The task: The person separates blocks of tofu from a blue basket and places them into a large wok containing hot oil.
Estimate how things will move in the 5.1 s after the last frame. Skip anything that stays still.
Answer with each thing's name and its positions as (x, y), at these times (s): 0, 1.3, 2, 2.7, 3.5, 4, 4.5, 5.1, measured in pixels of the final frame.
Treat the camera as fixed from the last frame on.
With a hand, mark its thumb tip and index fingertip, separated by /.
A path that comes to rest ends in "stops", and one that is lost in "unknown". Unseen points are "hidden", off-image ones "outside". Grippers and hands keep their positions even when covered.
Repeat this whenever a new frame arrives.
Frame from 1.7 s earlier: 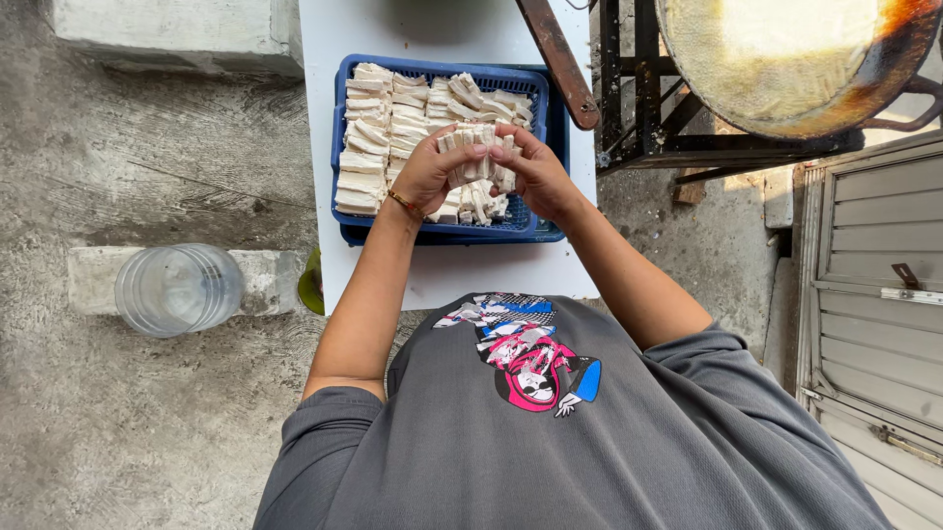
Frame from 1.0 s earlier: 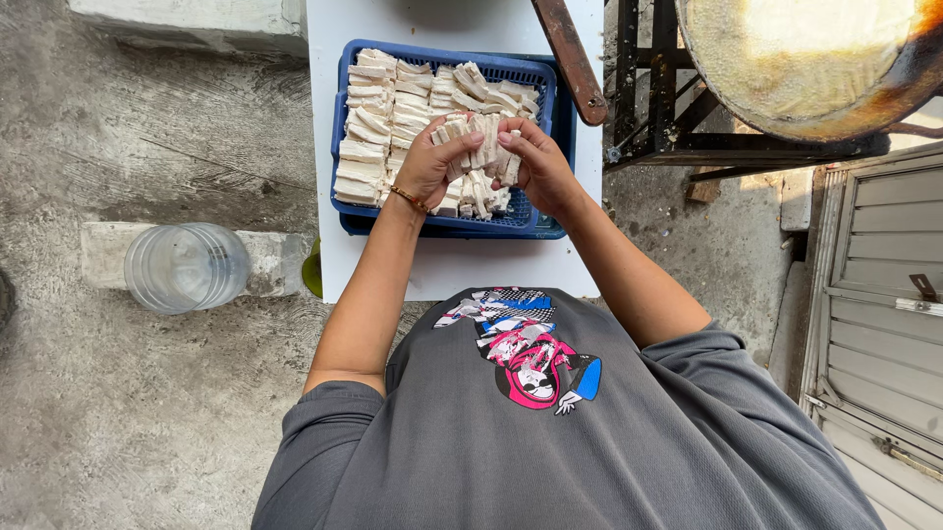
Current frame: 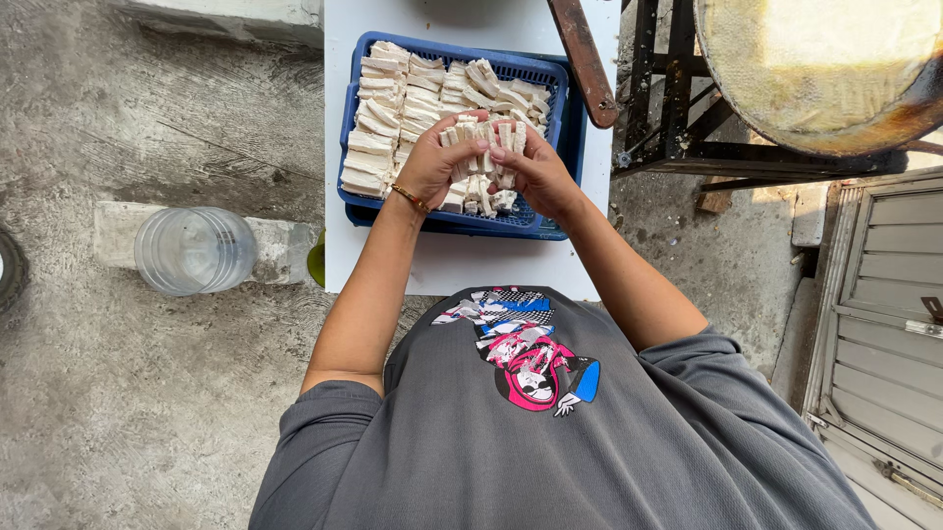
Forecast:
bunch of white tofu strips: (483, 144) (492, 142) (493, 141) (489, 140) (485, 144) (494, 149) (502, 146) (508, 139)
left hand: (482, 142)/(485, 115) (488, 139)/(493, 109) (476, 124)/(483, 105) (485, 130)/(489, 113) (483, 134)/(482, 118) (486, 135)/(493, 112) (461, 113)/(461, 98) (487, 129)/(492, 106)
right hand: (498, 150)/(493, 125) (517, 131)/(491, 124) (513, 133)/(498, 122) (509, 137)/(497, 116) (502, 140)/(488, 119) (504, 137)/(485, 130) (504, 133)/(490, 113) (511, 135)/(495, 114)

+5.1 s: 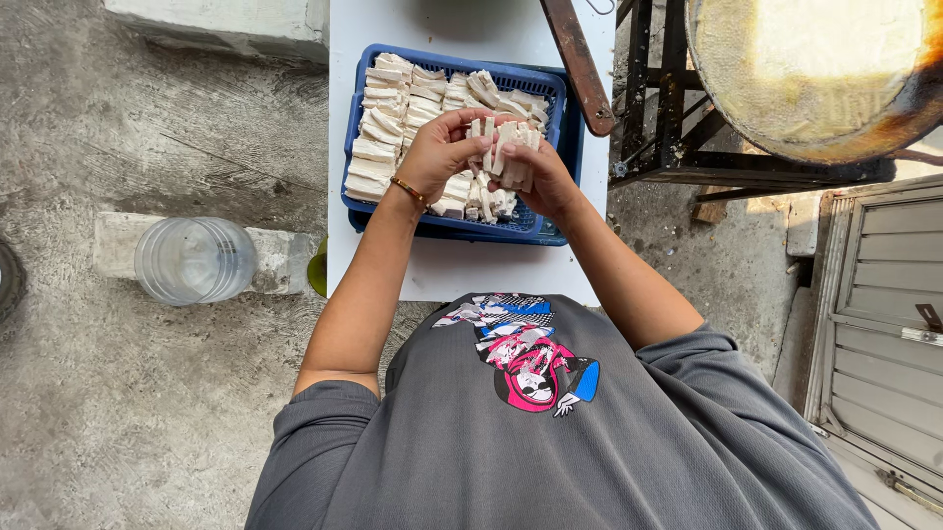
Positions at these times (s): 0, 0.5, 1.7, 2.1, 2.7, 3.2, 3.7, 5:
bunch of white tofu strips: (507, 149) (509, 162) (522, 146) (644, 94) (764, 110) hidden hidden hidden
left hand: (487, 139)/(492, 116) (493, 150)/(508, 102) (489, 146)/(487, 127) (652, 91)/(641, 62) (442, 183)/(435, 162) (416, 186)/(406, 170) (458, 222)/(455, 206) (480, 220)/(478, 200)
right hand: (510, 144)/(494, 124) (522, 145)/(492, 131) (530, 128)/(502, 115) (685, 69)/(641, 36) (778, 91)/(821, 90) (595, 83)/(595, 42) (452, 113)/(442, 91) (470, 144)/(440, 114)

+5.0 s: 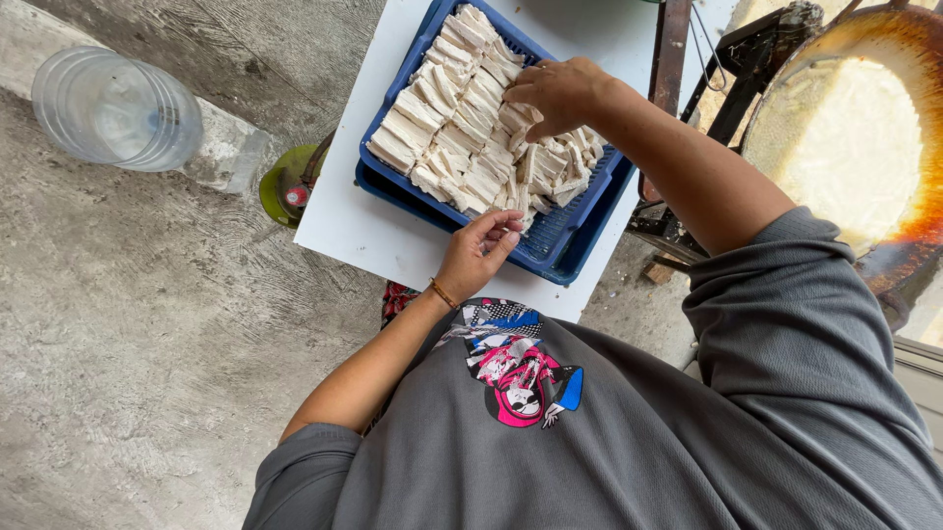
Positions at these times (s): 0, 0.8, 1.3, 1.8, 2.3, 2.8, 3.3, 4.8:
bunch of white tofu strips: (530, 110) (525, 113) (526, 115) (537, 125) (557, 180) (553, 181) (556, 183) (574, 182)
left hand: (516, 237)/(521, 216) (523, 238)/(528, 217) (526, 199)/(540, 188) (507, 142)/(544, 160) (547, 160)/(567, 150) (562, 158)/(577, 161) (558, 166)/(574, 164) (566, 163)/(581, 159)
right hand: (528, 144)/(508, 95) (529, 143)/(514, 102) (536, 142)/(509, 103) (538, 135)/(530, 107) (573, 225)/(576, 196) (580, 172)/(576, 160) (589, 176)/(583, 156) (604, 178)/(597, 162)

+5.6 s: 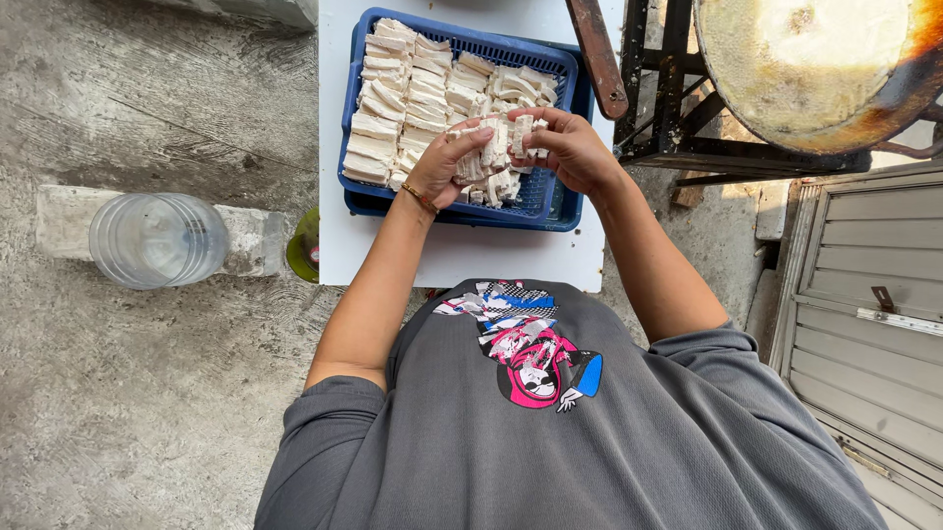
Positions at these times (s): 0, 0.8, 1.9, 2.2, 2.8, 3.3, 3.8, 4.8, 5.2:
bunch of white tofu strips: (495, 144) (487, 137) (486, 134) (484, 135) (481, 139) (484, 141) (481, 141) (485, 137) (479, 133)
left hand: (487, 132)/(500, 120) (480, 137)/(483, 112) (481, 134)/(485, 105) (484, 138)/(479, 109) (473, 133)/(478, 106) (473, 135)/(481, 110) (471, 133)/(477, 106) (495, 127)/(499, 99) (471, 113)/(471, 92)
right hand: (524, 136)/(511, 117) (497, 140)/(495, 106) (507, 126)/(499, 101) (502, 130)/(494, 113) (511, 129)/(499, 113) (510, 127)/(501, 107) (505, 129)/(490, 108) (511, 112)/(479, 111) (506, 112)/(482, 103)

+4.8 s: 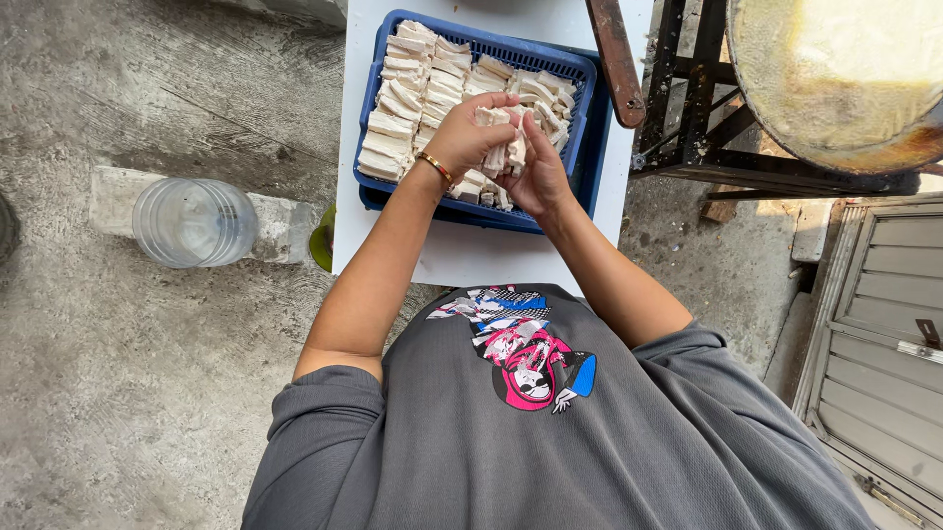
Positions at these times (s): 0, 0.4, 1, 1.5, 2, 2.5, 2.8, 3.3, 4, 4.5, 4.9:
left hand: (514, 129)/(520, 101) (491, 114)/(493, 92) (493, 128)/(496, 85) (490, 131)/(501, 87) (494, 130)/(504, 86) (496, 124)/(495, 78) (482, 121)/(489, 75) (501, 138)/(501, 77) (506, 138)/(502, 76) (502, 134)/(496, 73) (502, 135)/(510, 74)
right hand: (531, 115)/(500, 112) (525, 114)/(503, 104) (512, 131)/(508, 101) (513, 133)/(506, 105) (517, 133)/(508, 106) (513, 133)/(504, 116) (523, 125)/(507, 119) (512, 127)/(502, 112) (518, 124)/(499, 118) (524, 134)/(503, 116) (525, 125)/(502, 118)

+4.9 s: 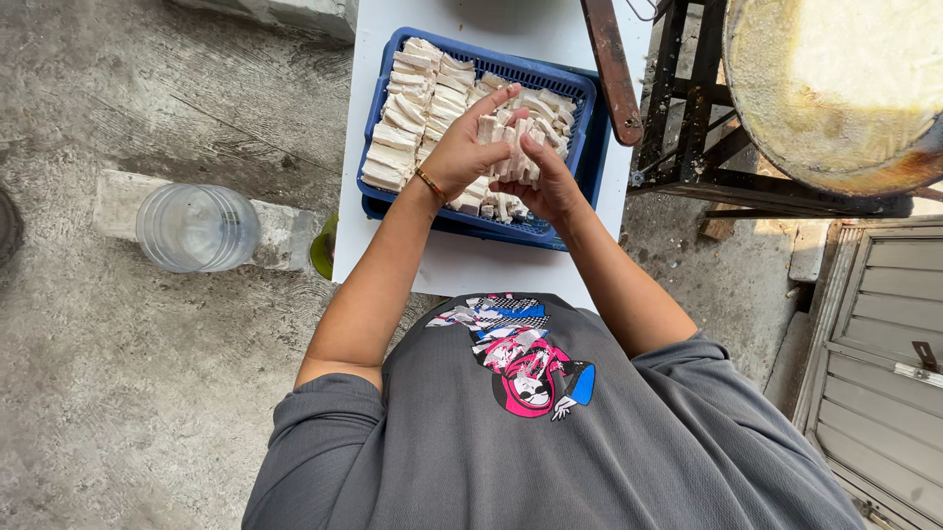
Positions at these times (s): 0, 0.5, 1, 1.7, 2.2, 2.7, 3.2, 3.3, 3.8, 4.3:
bunch of white tofu strips: (510, 149) (504, 145) (543, 159) (609, 118) (797, 87) (870, 60) hidden hidden hidden hidden
small white tofu piece: hidden hidden (448, 169) (418, 289) (426, 317) (439, 324) (473, 298) (477, 259) (557, 142) (581, 134)
left hand: (505, 147)/(515, 88) (493, 132)/(501, 73) (449, 149)/(440, 128) (394, 276)/(409, 264) (414, 298)/(421, 284) (432, 308)/(436, 290) (457, 279)/(462, 278) (457, 246)/(466, 242) (561, 141)/(546, 107) (589, 121)/(583, 101)
right hand: (528, 138)/(506, 130) (516, 142)/(491, 132) (564, 137)/(527, 131) (637, 79)/(604, 87) (858, 50)/(828, 53) (831, 66)/(859, 56) outside (686, 6)/outside (565, 148)/(558, 130) (565, 132)/(558, 112)

